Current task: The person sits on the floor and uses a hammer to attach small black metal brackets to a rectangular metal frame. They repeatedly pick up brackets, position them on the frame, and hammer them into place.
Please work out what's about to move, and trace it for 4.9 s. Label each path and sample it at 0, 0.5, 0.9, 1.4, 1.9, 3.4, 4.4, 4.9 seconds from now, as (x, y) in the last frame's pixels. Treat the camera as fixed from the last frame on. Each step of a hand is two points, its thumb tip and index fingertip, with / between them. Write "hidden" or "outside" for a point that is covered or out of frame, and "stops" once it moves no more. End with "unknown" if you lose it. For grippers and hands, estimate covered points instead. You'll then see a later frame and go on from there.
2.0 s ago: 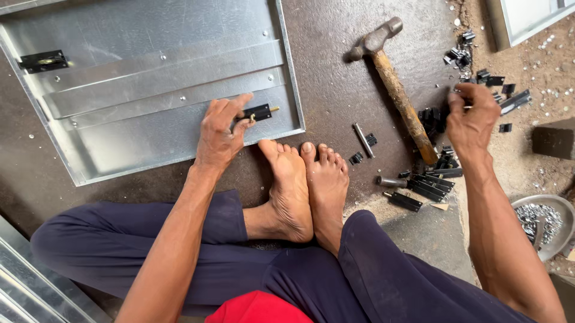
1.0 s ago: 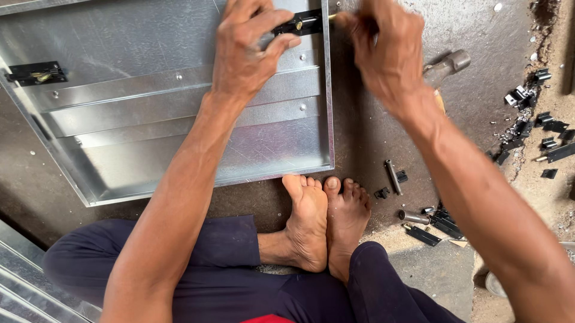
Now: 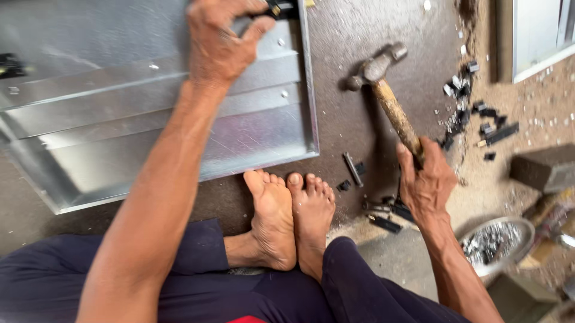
hammer with wooden handle: (392, 108) (359, 53) (365, 37) (444, 57) (399, 92) (448, 115) (485, 83) (389, 89)
black latch bracket with brass pin: (282, 9) (281, 12) (279, 5) outside stops
thick cylindrical steel punch: (377, 207) (377, 207) (377, 207) (377, 207) (377, 207) hidden outside outside
left hand: (269, 17)/(264, 6) (263, 15)/(259, 21) (264, 14)/(257, 23) (338, 140)/(342, 137) outside (378, 214)/(388, 203) outside outside
right hand: (399, 147)/(415, 143) (363, 109)/(368, 121) (360, 95)/(363, 110) (431, 124)/(422, 143) (405, 152)/(402, 165) (447, 167)/(438, 189) (426, 100)/(403, 114) (390, 91)/(383, 118)

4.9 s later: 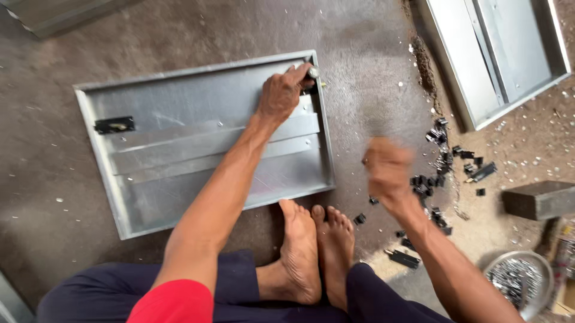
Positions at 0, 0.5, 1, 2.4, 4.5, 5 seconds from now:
hammer with wooden handle: (379, 142) (402, 194) (409, 201) (409, 201) (423, 114) (371, 162)
rectangular sheet metal frame: (208, 142) (226, 143) (229, 139) (235, 139) stops
thick cylindrical steel punch: (313, 73) (366, 85) (429, 99) stops
left hand: (307, 77)/(311, 61) (307, 103)/(298, 90) (304, 98)/(294, 92) (295, 207)/(281, 208) unknown
right hand: (380, 143)/(380, 163) (427, 210)/(429, 210) (443, 148)/(443, 151) (414, 218)/(434, 206) (382, 153)/(376, 167) (379, 174)/(380, 189)

